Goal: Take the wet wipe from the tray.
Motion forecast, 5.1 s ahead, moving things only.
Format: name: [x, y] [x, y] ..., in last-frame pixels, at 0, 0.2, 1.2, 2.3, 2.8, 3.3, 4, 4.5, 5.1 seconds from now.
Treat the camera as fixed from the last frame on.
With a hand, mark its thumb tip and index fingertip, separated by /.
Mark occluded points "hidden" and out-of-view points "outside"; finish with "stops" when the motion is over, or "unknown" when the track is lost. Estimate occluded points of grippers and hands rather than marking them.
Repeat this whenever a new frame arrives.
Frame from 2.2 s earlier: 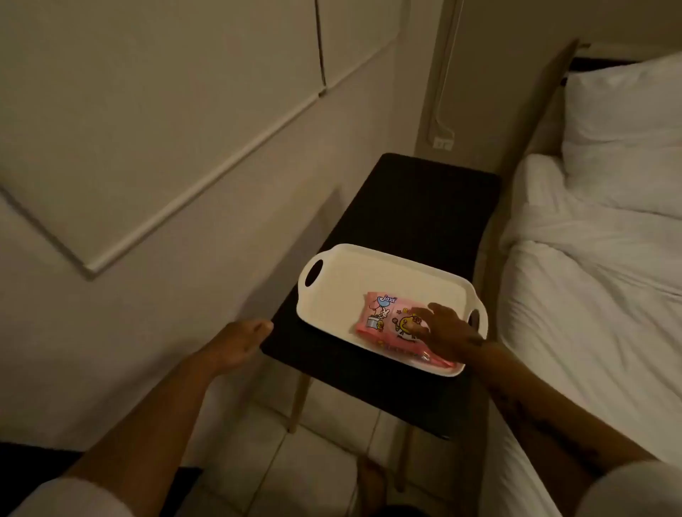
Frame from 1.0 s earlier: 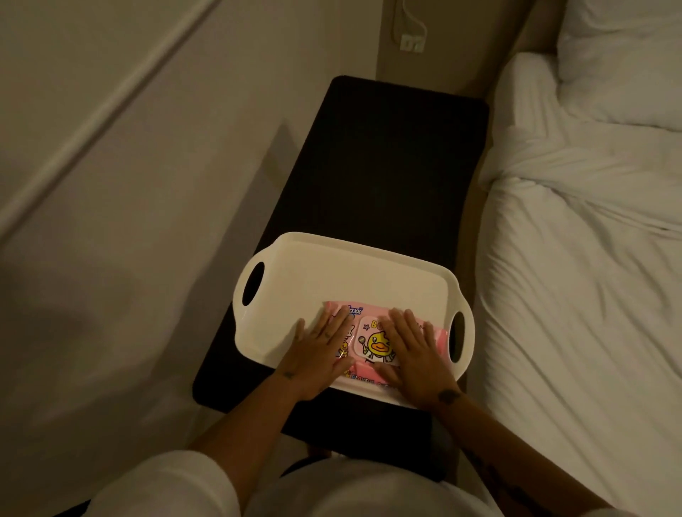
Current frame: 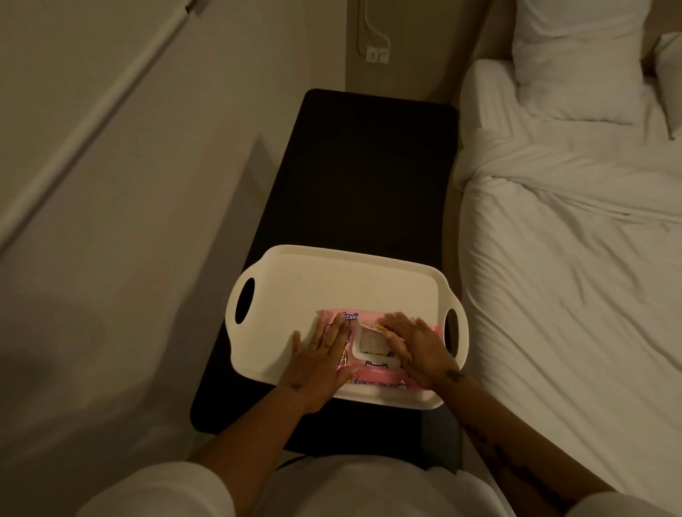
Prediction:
left hand: [355, 366]/[343, 319] [357, 367]/[342, 320] [357, 368]/[361, 317] [375, 358]/[386, 337] [371, 352]/[369, 339] [340, 348]/[353, 326] [349, 367]/[346, 324] stops
right hand: [383, 330]/[376, 320] [386, 314]/[388, 300] [397, 349]/[398, 311] [387, 383]/[404, 330] [384, 374]/[403, 329] [384, 374]/[395, 332] [369, 358]/[371, 349] [370, 353]/[370, 348] [371, 345]/[371, 344]

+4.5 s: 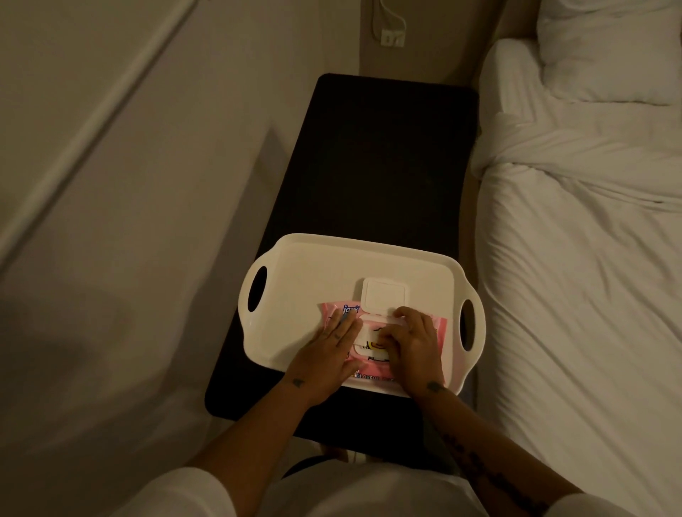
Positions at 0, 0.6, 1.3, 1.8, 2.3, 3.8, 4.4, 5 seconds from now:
white wet wipe: hidden hidden [387, 324] [382, 325] [381, 328] [417, 324] [427, 323] [417, 332]
left hand: [361, 356]/[359, 312] [362, 357]/[359, 312] [366, 361]/[364, 310] [354, 360]/[358, 309] [355, 361]/[358, 309] [364, 310]/[369, 300] [362, 306]/[364, 264] [360, 359]/[368, 340]
right hand: [382, 343]/[383, 338] [384, 335]/[384, 334] [396, 321]/[391, 325] [397, 322]/[397, 314] [393, 326]/[390, 323] [443, 321]/[439, 319] [456, 323]/[456, 320] [434, 329]/[429, 323]

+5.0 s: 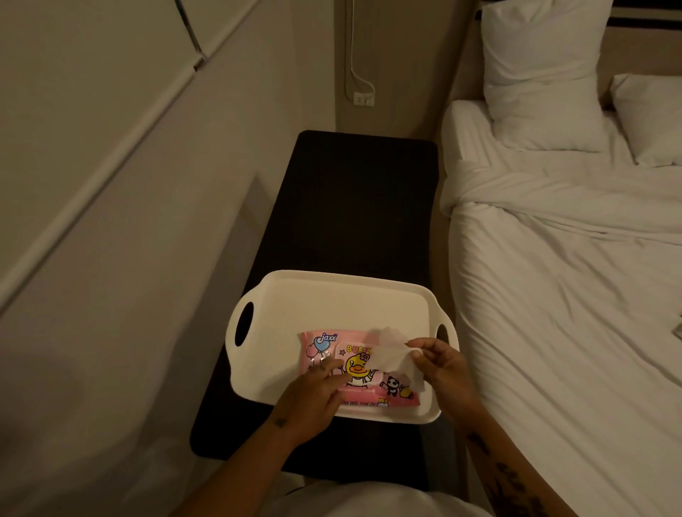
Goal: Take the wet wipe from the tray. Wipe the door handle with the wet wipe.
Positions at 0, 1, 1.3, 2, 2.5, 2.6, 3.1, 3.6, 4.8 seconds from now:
white wet wipe: [395, 355] [385, 354] [369, 348] [241, 401] hidden hidden hidden hidden hidden
left hand: [344, 386]/[351, 368] [353, 375]/[355, 362] [345, 353]/[348, 356] [219, 413]/[225, 409] unknown
right hand: [411, 352]/[406, 346] [404, 348]/[396, 341] [389, 345]/[379, 339] [313, 365]/[286, 375] outside unknown

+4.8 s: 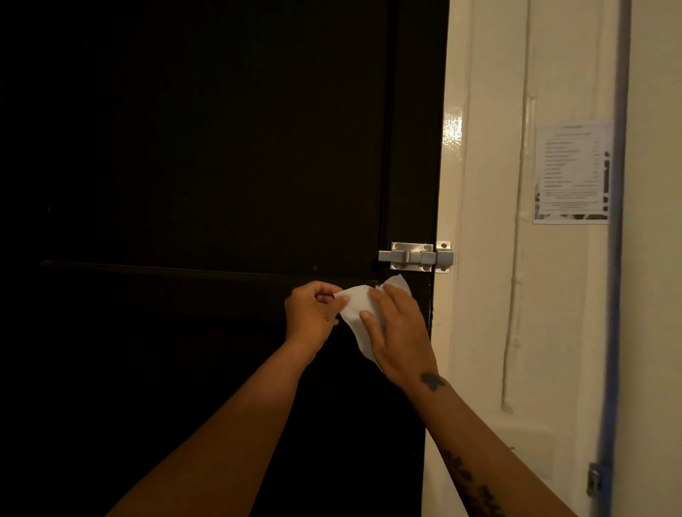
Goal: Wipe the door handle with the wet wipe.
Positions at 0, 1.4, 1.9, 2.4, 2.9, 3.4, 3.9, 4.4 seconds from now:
white wet wipe: [372, 314] [387, 315] [412, 318] [385, 314] [388, 310] [390, 313] [384, 307] [380, 309]
left hand: [344, 293]/[344, 289] [348, 324]/[339, 277] stops
right hand: [361, 311]/[371, 286] [388, 325]/[396, 294] [408, 314]/[411, 291] [376, 363]/[372, 317] [375, 343]/[377, 298] [376, 345]/[389, 295] [370, 324]/[395, 290] [362, 340]/[376, 302]

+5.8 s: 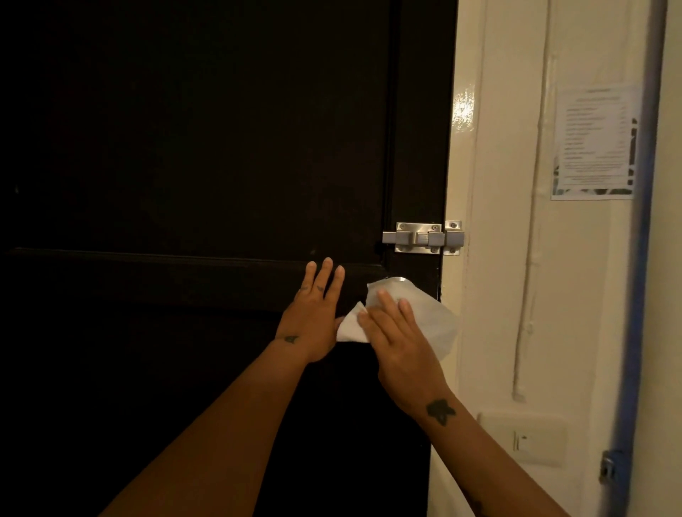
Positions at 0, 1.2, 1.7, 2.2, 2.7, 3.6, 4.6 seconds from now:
white wet wipe: [405, 314] [383, 300] [390, 309] [380, 293] [407, 308] [390, 300] [366, 307]
right hand: [357, 359]/[363, 313] [372, 318]/[379, 285] [384, 334]/[373, 299] [377, 307]/[378, 280] [372, 326]/[418, 280] [376, 318]/[401, 293] [371, 330]/[376, 310]

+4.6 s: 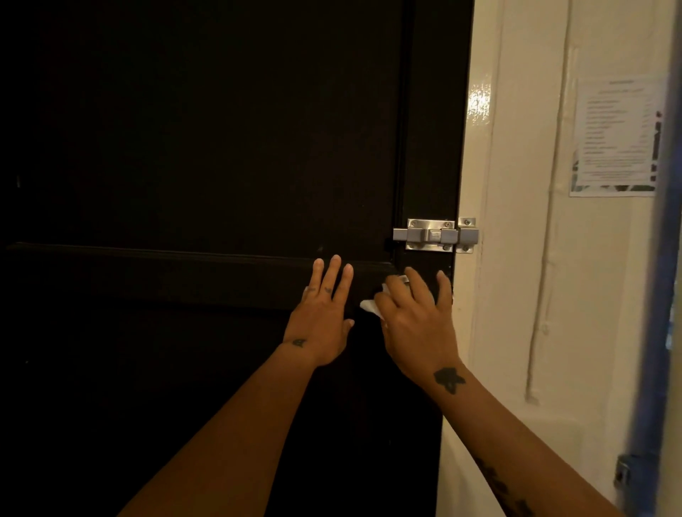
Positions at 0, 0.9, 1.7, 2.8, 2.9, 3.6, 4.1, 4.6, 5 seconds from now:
white wet wipe: [376, 306] [419, 312] [434, 304] [451, 309] [457, 315] [429, 398] [427, 420] [412, 436] [415, 468]
left hand: [349, 317]/[346, 262] [348, 318]/[345, 261] [348, 319]/[345, 261] [346, 320]/[348, 262] [345, 319]/[348, 263] [385, 378]/[403, 360] [391, 369]/[403, 370] [406, 376]/[416, 378] [416, 404]/[422, 400]
right hand: [381, 329]/[386, 309] [404, 316]/[430, 283] [428, 325]/[434, 283] [447, 312]/[443, 285] [452, 313]/[446, 292] [409, 390]/[414, 385] [431, 418]/[420, 386] [422, 422]/[422, 409] [426, 425]/[426, 430]

